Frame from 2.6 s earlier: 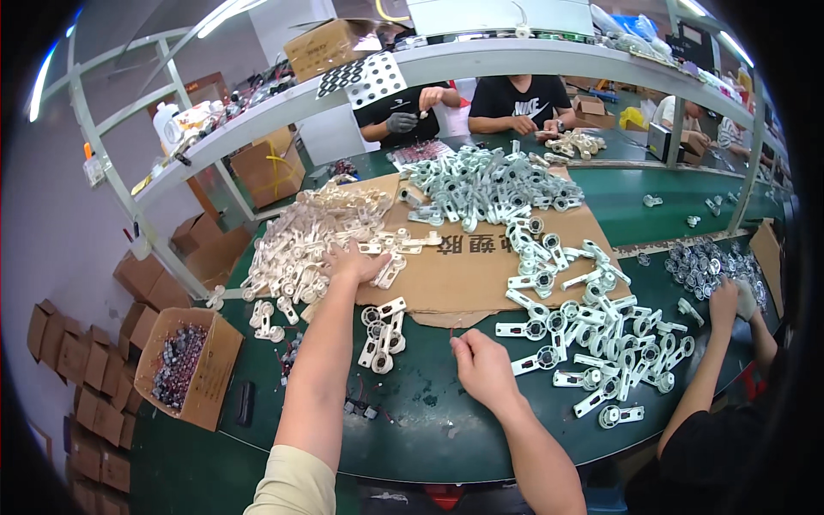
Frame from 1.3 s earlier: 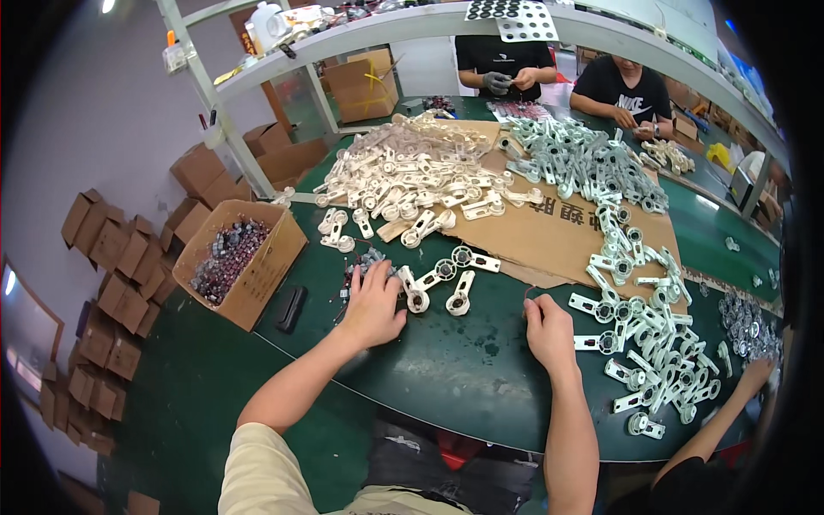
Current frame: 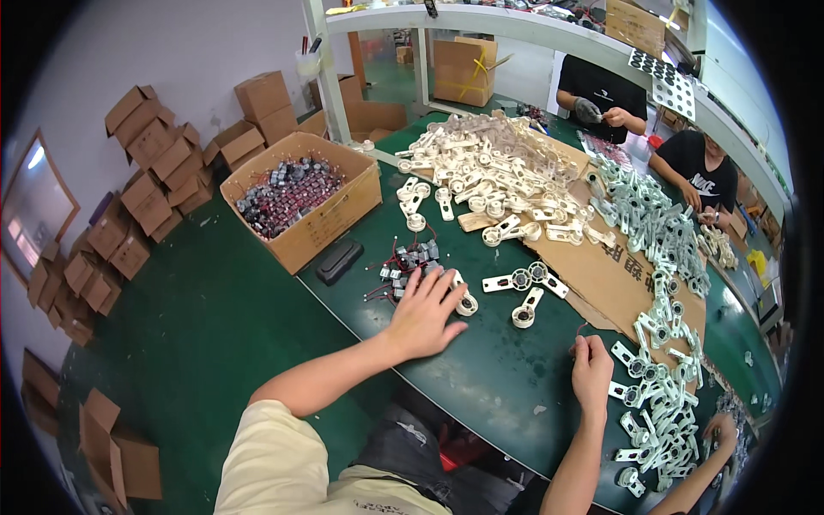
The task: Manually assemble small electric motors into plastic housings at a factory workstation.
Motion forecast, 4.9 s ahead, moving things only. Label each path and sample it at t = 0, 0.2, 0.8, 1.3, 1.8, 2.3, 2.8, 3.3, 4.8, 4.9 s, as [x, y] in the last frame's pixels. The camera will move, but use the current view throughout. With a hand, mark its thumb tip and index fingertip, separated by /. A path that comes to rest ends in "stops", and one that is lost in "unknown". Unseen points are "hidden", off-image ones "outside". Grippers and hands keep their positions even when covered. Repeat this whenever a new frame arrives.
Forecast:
small motor with red and black wires: [579, 345] [579, 345] [580, 342] [577, 345] [576, 340] [602, 336] [591, 353] stops
left hand: [461, 324]/[462, 289] [446, 311]/[456, 282] [472, 315]/[468, 299] [469, 323]/[458, 308] [531, 333]/[542, 268] [524, 334]/[545, 287] [422, 431]/[434, 422] [330, 477]/[336, 466] [332, 478]/[340, 474] [341, 471]/[349, 467]
right hand: [582, 339]/[578, 350] [581, 337]/[578, 349] [584, 336]/[581, 338] [582, 339]/[579, 337] [576, 339]/[575, 338] [605, 334]/[604, 339] [548, 410]/[553, 400] outside outside outside

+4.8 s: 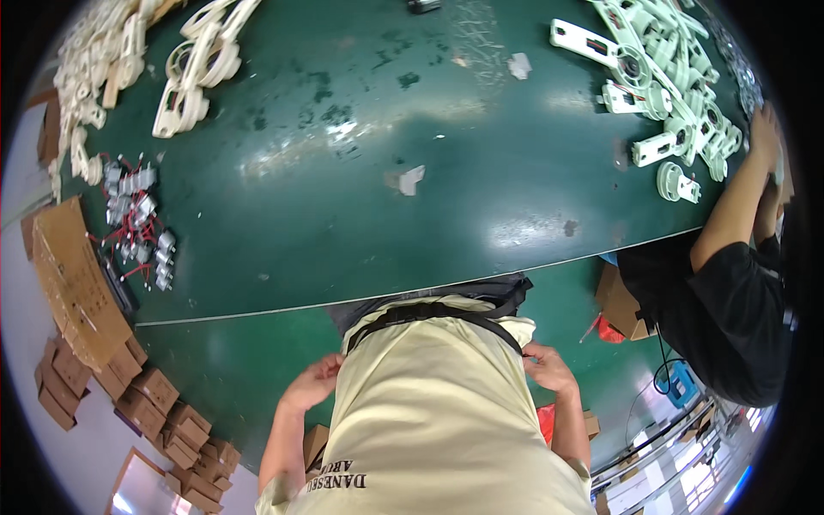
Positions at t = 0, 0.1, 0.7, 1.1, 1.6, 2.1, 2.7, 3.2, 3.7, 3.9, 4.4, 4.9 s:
left hand: [351, 377]/[355, 360] [349, 365]/[351, 349] [380, 319]/[380, 310] [379, 305]/[379, 291] [370, 307]/[373, 294] [359, 375]/[363, 368] [416, 377]/[400, 354] [424, 370]/[414, 352] [412, 365]/[411, 345] [415, 366]/[414, 349] [399, 363]/[409, 350] [391, 373]/[397, 374]
right hand: [519, 364]/[517, 359] [520, 363]/[519, 358] [525, 359]/[524, 355] [526, 358]/[522, 355] [528, 359]/[520, 357] [539, 345]/[534, 340] [384, 338]/[381, 340] [381, 377]/[380, 373] stops

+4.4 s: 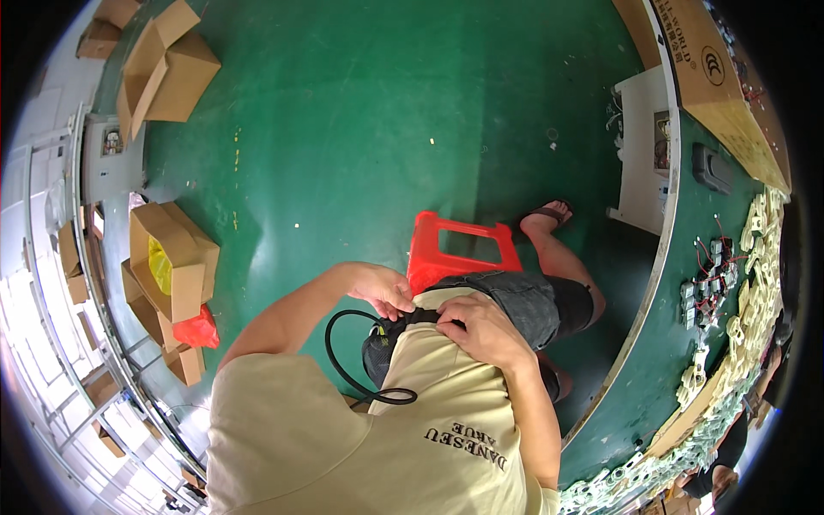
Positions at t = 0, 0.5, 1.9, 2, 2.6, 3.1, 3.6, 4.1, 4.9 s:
left hand: [412, 312]/[409, 309] [404, 304]/[395, 305] [405, 284]/[395, 284] [405, 283]/[396, 283] [411, 287]/[406, 294] [415, 291]/[411, 298] [418, 288]/[411, 293] [422, 288]/[416, 292] [463, 318]/[477, 308]
right hand: [443, 328]/[446, 325] [442, 330]/[443, 324] [428, 307]/[435, 289] [430, 307]/[436, 288] [442, 313]/[447, 293] [467, 319]/[472, 299] [488, 330]/[493, 311] [517, 347]/[523, 336] [498, 335]/[501, 329]

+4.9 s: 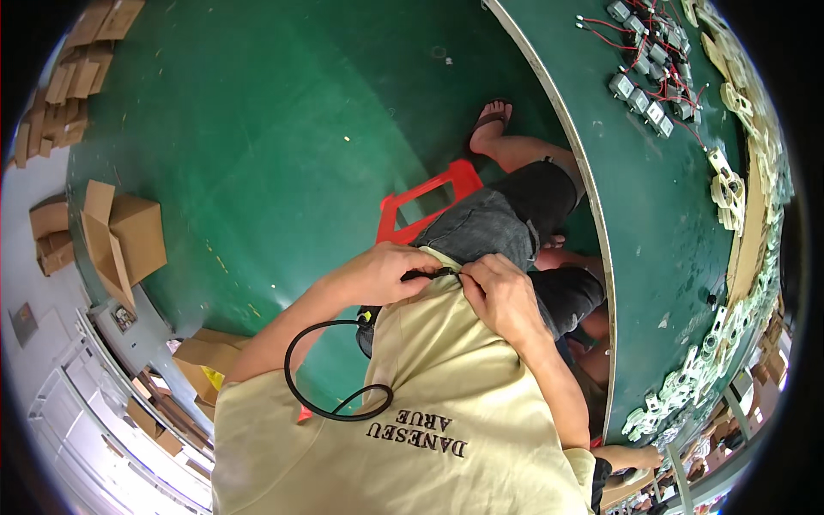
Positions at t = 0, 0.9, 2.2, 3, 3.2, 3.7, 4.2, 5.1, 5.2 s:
left hand: [426, 285]/[436, 267] [412, 282]/[426, 263] [430, 292]/[431, 273] [440, 279]/[437, 257] [476, 257]/[474, 234] [440, 265]/[446, 245] [434, 268]/[446, 246] [494, 294]/[503, 280] [498, 293]/[506, 281]
right hand: [469, 281]/[469, 273] [470, 285]/[470, 279] [481, 296]/[483, 284] [492, 272]/[496, 270] [524, 259]/[528, 255] [482, 273]/[487, 262] [475, 279]/[481, 270] [520, 330]/[534, 308] [520, 329]/[536, 307]

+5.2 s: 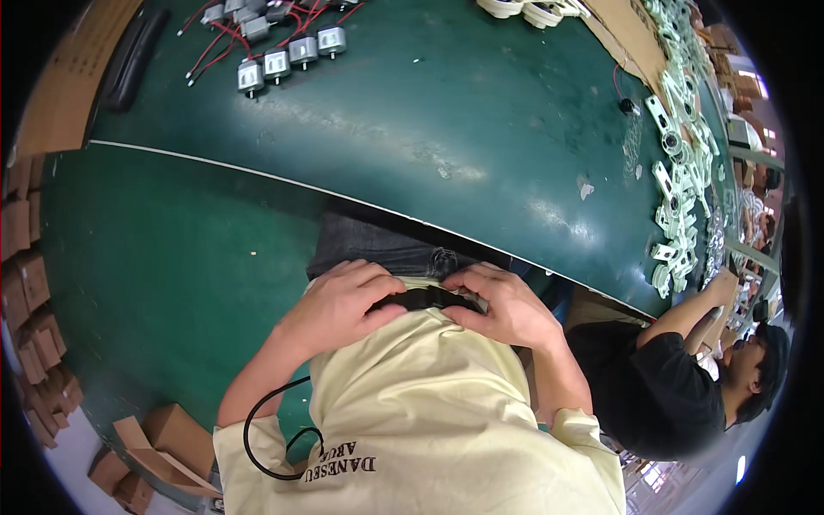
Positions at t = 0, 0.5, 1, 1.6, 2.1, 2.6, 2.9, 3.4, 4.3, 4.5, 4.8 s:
left hand: [398, 308]/[397, 292] [386, 309]/[402, 294] [381, 306]/[393, 293] [392, 311]/[404, 296] [388, 318]/[392, 304] [393, 315]/[391, 304] [390, 310]/[395, 295] [404, 304]/[406, 290] [397, 315]/[401, 304] [395, 317]/[397, 308] [394, 296]/[393, 281]
right hand: [451, 317]/[451, 284] [457, 319]/[460, 288] [444, 317]/[447, 286] [429, 314]/[432, 279] [422, 314]/[426, 282] [464, 309]/[467, 287] [433, 309]/[442, 280] [423, 303]/[426, 268] [425, 314]/[426, 280] [427, 316]/[426, 280] [432, 311]/[431, 280]

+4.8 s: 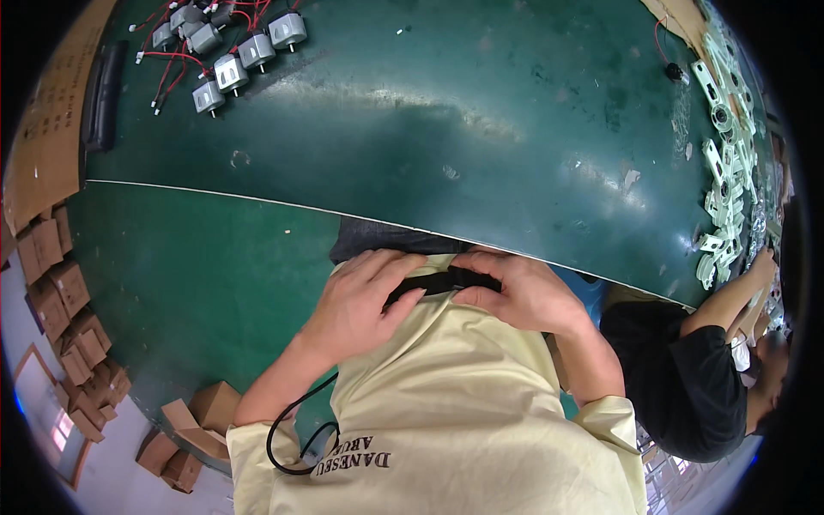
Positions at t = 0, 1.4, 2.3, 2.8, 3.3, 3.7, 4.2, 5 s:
left hand: [418, 289]/[417, 272] [390, 298]/[390, 291] [384, 303]/[377, 300] [379, 306]/[370, 306] [387, 293]/[392, 284] [389, 303]/[385, 302] [378, 304]/[379, 296] [363, 316]/[351, 304]
right hand: [459, 303]/[458, 267] [446, 309]/[445, 270] [437, 313]/[441, 281] [440, 316]/[442, 282] [444, 291]/[443, 268] [437, 309]/[442, 284] [438, 298]/[436, 274] [360, 312]/[363, 289]

